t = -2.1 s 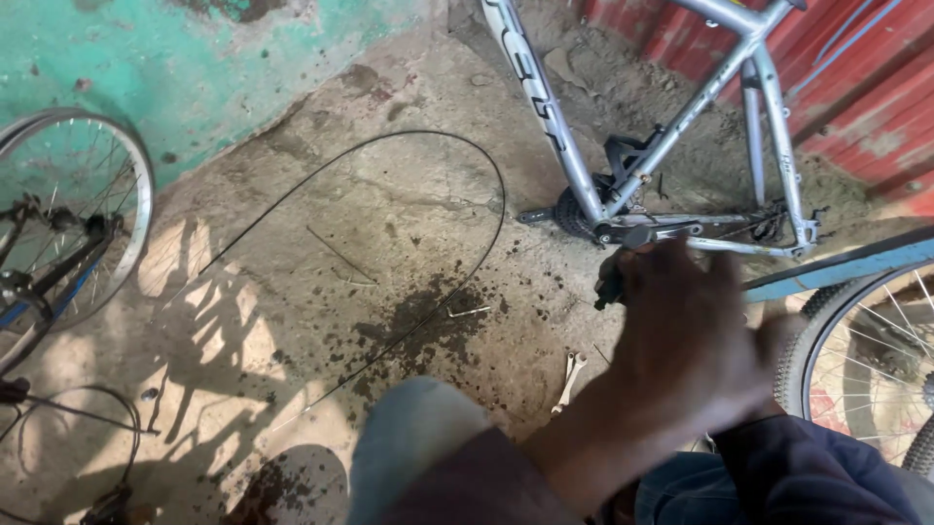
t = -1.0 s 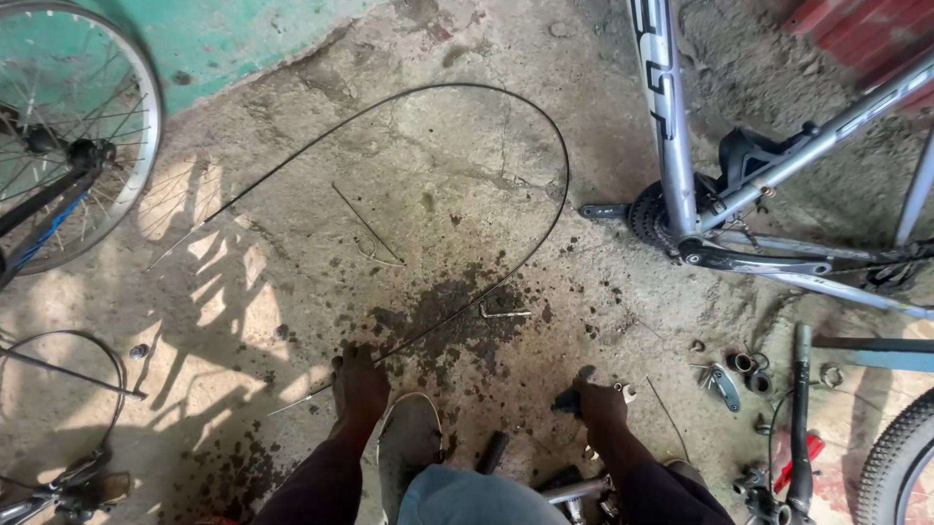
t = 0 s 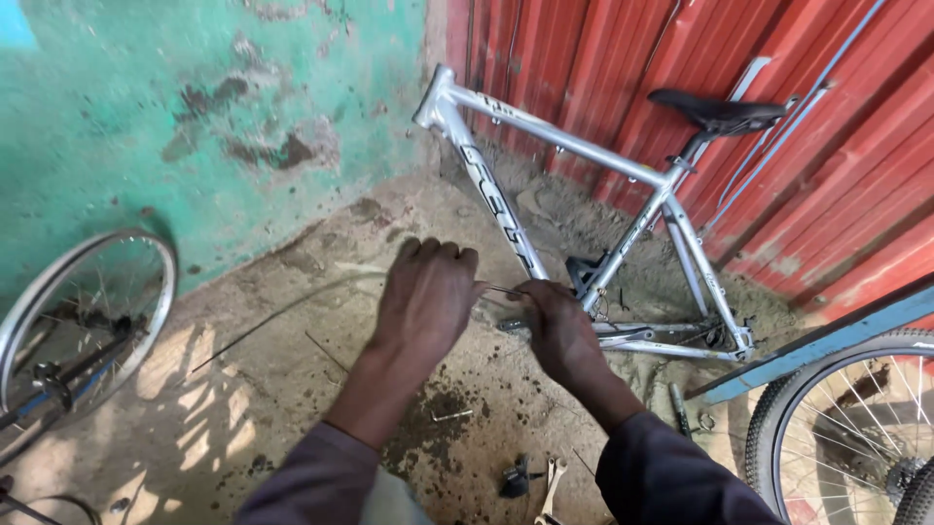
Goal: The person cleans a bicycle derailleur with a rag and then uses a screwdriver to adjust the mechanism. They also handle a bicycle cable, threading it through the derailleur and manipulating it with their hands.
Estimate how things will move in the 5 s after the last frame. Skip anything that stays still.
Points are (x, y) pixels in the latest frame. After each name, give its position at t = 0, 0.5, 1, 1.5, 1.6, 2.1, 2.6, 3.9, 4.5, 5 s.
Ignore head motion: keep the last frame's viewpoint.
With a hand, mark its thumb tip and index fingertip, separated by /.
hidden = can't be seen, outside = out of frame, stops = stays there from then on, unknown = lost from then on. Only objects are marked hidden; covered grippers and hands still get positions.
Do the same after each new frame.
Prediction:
black cable housing: (365, 274) (475, 299) (407, 300) (448, 332) (481, 382) (541, 383) (484, 255) (481, 203) (396, 232) (389, 242)
thin silver inner cable: hidden hidden hidden hidden hidden hidden hidden (537, 203) (589, 177) (569, 174)
left hand: (474, 296)/(465, 280) (473, 277)/(463, 263) (482, 283)/(525, 300) (347, 265)/(357, 259) (372, 256)/(385, 246) (509, 246)/(525, 248) (315, 238)/(315, 239) (510, 254)/(535, 277) (538, 308)/(537, 330) (536, 310)/(536, 332)
right hand: (520, 303)/(507, 299) (571, 282)/(562, 287) (660, 195)/(653, 201) (653, 209)/(636, 206) (658, 217)/(640, 213) (542, 274)/(524, 277) (630, 277)/(633, 296) (566, 257)/(557, 238) (556, 259)/(539, 248) (547, 258)/(536, 250)

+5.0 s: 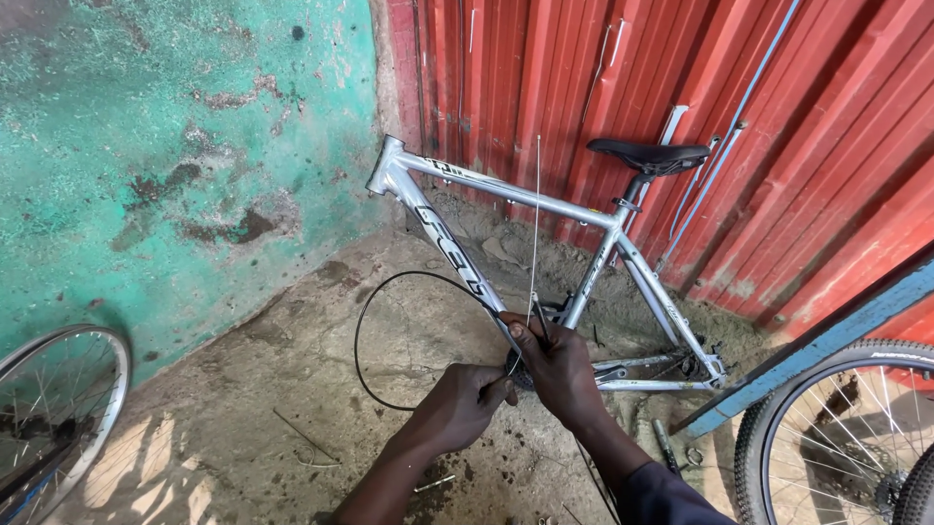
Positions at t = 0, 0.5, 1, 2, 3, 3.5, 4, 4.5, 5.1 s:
black cable housing: (359, 321) (375, 323) (383, 319) (336, 330) (324, 343) (283, 357) (312, 345) (335, 341) outside
thin silver inner cable: (534, 241) (495, 243) (523, 276) (494, 344) (475, 353) (466, 358) (502, 295) (511, 388) (376, 366)
left hand: (508, 385)/(511, 408) (507, 380)/(499, 401) (478, 375)/(466, 375) (467, 381)/(456, 380) (425, 349)/(411, 346) (390, 349)/(379, 347) (378, 338)/(369, 337) (410, 341)/(397, 335) outside
right hand: (514, 331)/(504, 323) (514, 330)/(518, 317) (500, 317)/(473, 319) (530, 307)/(506, 314) (493, 345)/(476, 350) (583, 321)/(571, 299) (636, 283)/(616, 290) (442, 356)/(444, 341) (391, 379)/(389, 392)

